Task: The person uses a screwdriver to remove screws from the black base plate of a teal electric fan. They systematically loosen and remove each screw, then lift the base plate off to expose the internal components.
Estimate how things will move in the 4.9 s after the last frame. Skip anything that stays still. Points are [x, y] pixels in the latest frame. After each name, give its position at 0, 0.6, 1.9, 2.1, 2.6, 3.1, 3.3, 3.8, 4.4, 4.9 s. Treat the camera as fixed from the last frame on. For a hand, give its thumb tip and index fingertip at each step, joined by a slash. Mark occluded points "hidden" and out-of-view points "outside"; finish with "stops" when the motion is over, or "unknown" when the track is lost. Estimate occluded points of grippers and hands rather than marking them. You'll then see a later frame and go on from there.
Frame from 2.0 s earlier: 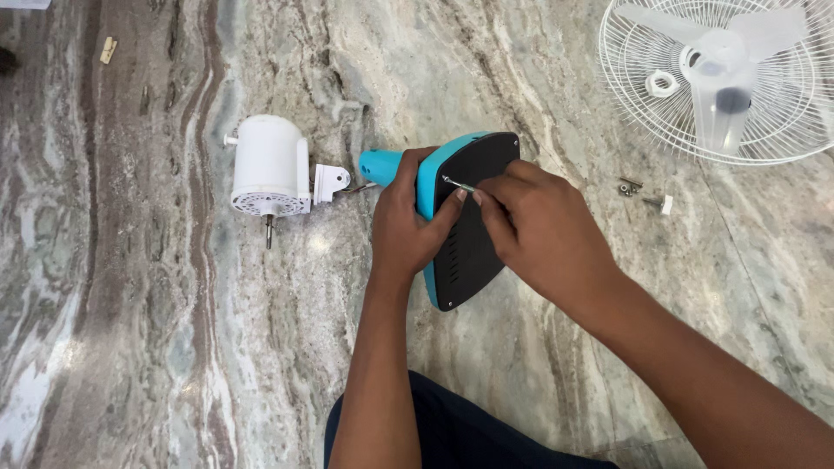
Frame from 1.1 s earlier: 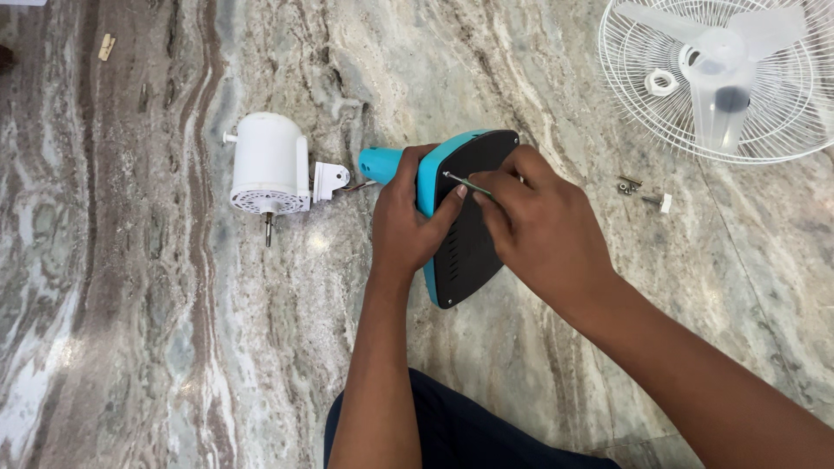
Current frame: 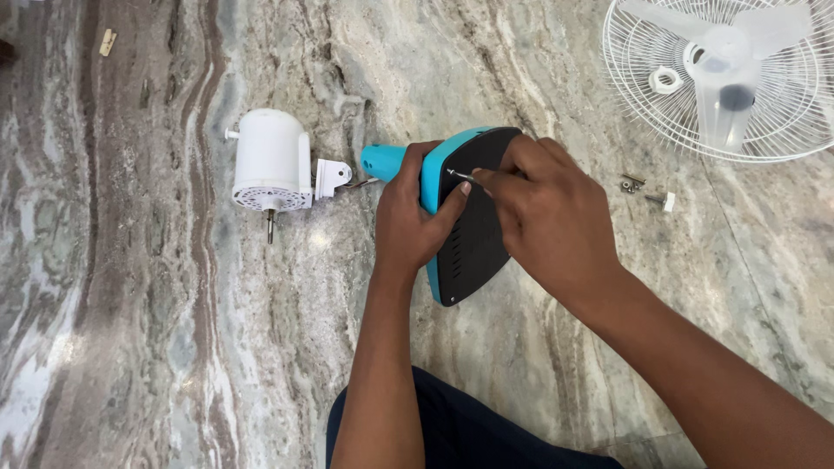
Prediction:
green screwdriver: [472, 179] [473, 181] [508, 205] [507, 201] [504, 201] [497, 201] [488, 199] [494, 202] [487, 206] [497, 209]
left hand: [467, 183]/[446, 149] [468, 182]/[444, 148] [437, 165]/[447, 150] [437, 167]/[446, 152] stops
right hand: [498, 195]/[477, 180] [486, 196]/[484, 183] [524, 208]/[512, 195] [522, 204]/[510, 190] [517, 206]/[508, 190] [502, 215]/[498, 197] [503, 202]/[500, 193] [501, 202]/[497, 194] [486, 208]/[483, 198] [483, 214]/[483, 196]

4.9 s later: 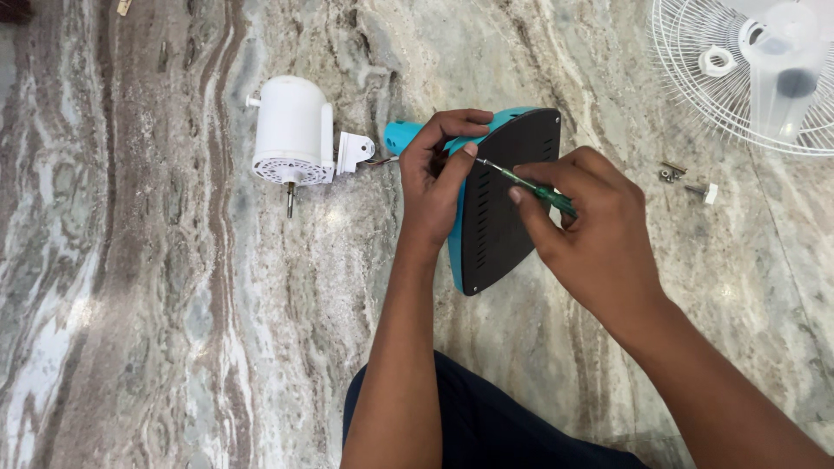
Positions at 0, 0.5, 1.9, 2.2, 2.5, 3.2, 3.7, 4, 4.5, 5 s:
teal fan base with black plate: [500, 198] [500, 198] [499, 199] [504, 198] [506, 197] [508, 206] [522, 226] [538, 247] [523, 246] [516, 246]
green screwdriver: [536, 190] [533, 192] [528, 154] [634, 189] [682, 209] [649, 180] [626, 170] [606, 144] [627, 180] [622, 149]
small silver screw: [481, 160] [479, 160] [493, 160] [598, 186] [654, 203] hidden hidden hidden hidden hidden
left hand: [472, 148]/[482, 133] [472, 148]/[482, 133] [473, 149]/[482, 135] [473, 149]/[481, 137] [469, 154]/[479, 137] [467, 170]/[470, 141] [507, 158]/[466, 170] [540, 187]/[483, 180] [540, 216]/[482, 181] [532, 218]/[479, 181]
right hand: [520, 195]/[521, 176] [522, 194]/[518, 178] [500, 169]/[505, 171] [603, 193]/[606, 189] [656, 211]/[659, 205] [642, 191]/[626, 180] [634, 183]/[620, 148] [625, 151]/[610, 132] [657, 176]/[629, 175] [644, 164]/[617, 135]

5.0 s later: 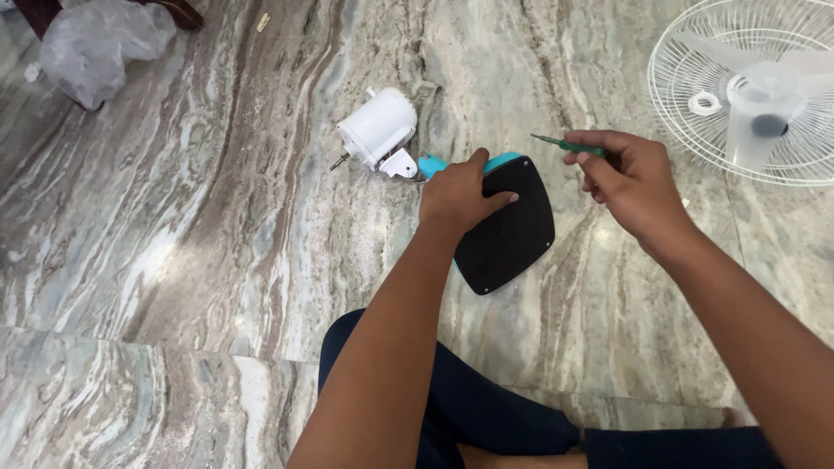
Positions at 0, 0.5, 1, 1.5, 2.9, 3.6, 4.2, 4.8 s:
green screwdriver: [571, 146] [595, 157] [579, 171] [577, 173] [565, 171] [566, 171] [566, 184] [558, 182]
right hand: [584, 157]/[570, 137] [610, 163]/[605, 150] [593, 171]/[590, 162] [592, 172]/[587, 166] [574, 187]/[575, 174] [586, 189]/[576, 177] [563, 186]/[558, 173] [564, 193]/[556, 175]

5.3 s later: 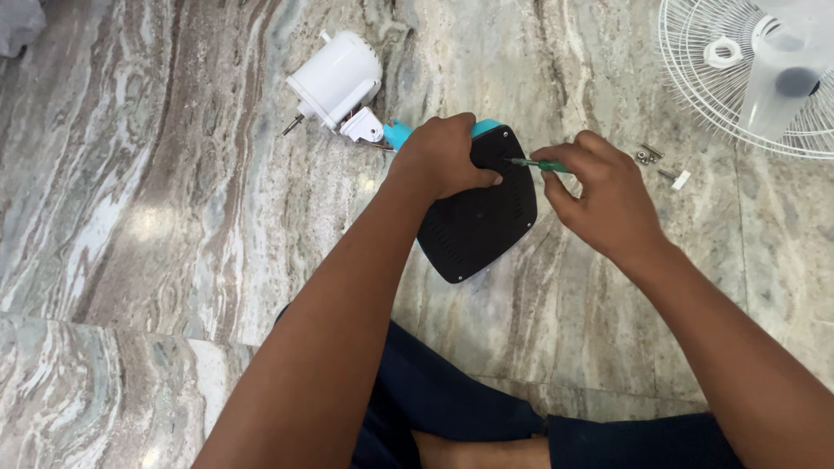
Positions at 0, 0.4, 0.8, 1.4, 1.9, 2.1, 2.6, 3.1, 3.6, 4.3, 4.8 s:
green screwdriver: [547, 165] [550, 168] [549, 163] [550, 151] [551, 151] [551, 152] [547, 157] [544, 155] [553, 154] [539, 149] [532, 151]
right hand: [549, 177]/[537, 160] [547, 178]/[545, 168] [548, 170]/[553, 176] [548, 155]/[553, 157] [548, 157]/[553, 156] [548, 157]/[552, 157] [544, 163]/[548, 149] [544, 159]/[545, 164] [551, 154]/[550, 153] [542, 164]/[541, 146] [556, 169]/[535, 148]

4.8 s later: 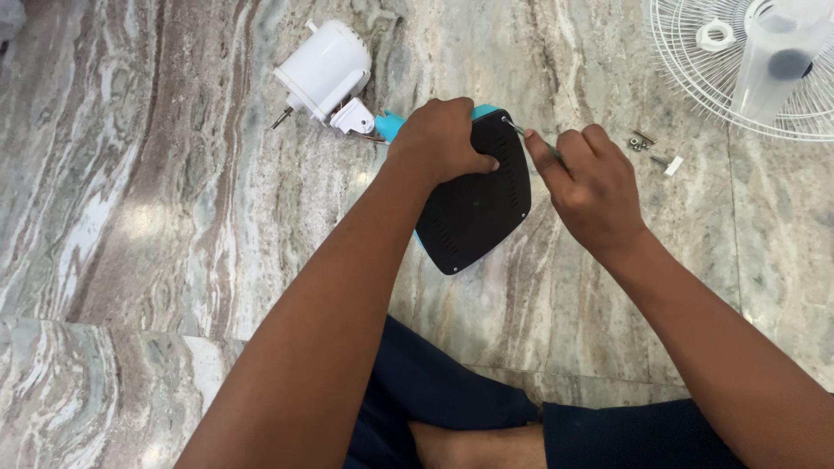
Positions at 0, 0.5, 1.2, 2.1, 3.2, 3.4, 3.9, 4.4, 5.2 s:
green screwdriver: [528, 135] [538, 131] [535, 124] [530, 130] [551, 141] [557, 132] [551, 132] [554, 128] [545, 125]
left hand: [489, 172]/[461, 131] [490, 171]/[462, 130] [489, 171]/[461, 131] [488, 172]/[460, 129] [490, 169]/[460, 129] [493, 165]/[484, 87] [500, 154]/[504, 108] [498, 146]/[501, 100] [498, 144]/[499, 99]
right hand: [553, 154]/[531, 132] [544, 132]/[543, 131] [551, 132]/[538, 119] [536, 142]/[532, 128] [546, 154]/[548, 128] [556, 145]/[556, 128] [550, 142]/[539, 125] [546, 136]/[551, 132] [545, 127]/[549, 134]

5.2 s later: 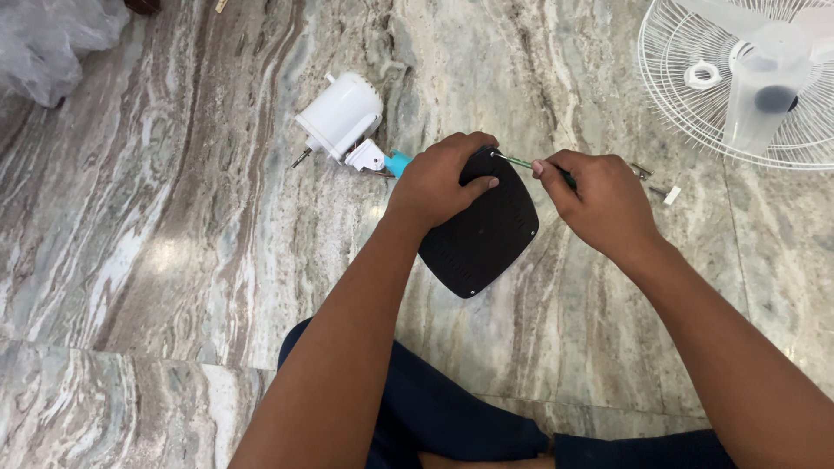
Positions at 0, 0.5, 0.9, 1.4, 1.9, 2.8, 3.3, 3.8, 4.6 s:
right hand: [535, 168]/[540, 174] [533, 174]/[538, 178] [532, 173]/[539, 167] [542, 176]/[528, 165] [535, 177]/[532, 164] [529, 170]/[529, 172] [530, 163]/[531, 171] [527, 183]/[518, 170] [523, 177]/[519, 169]

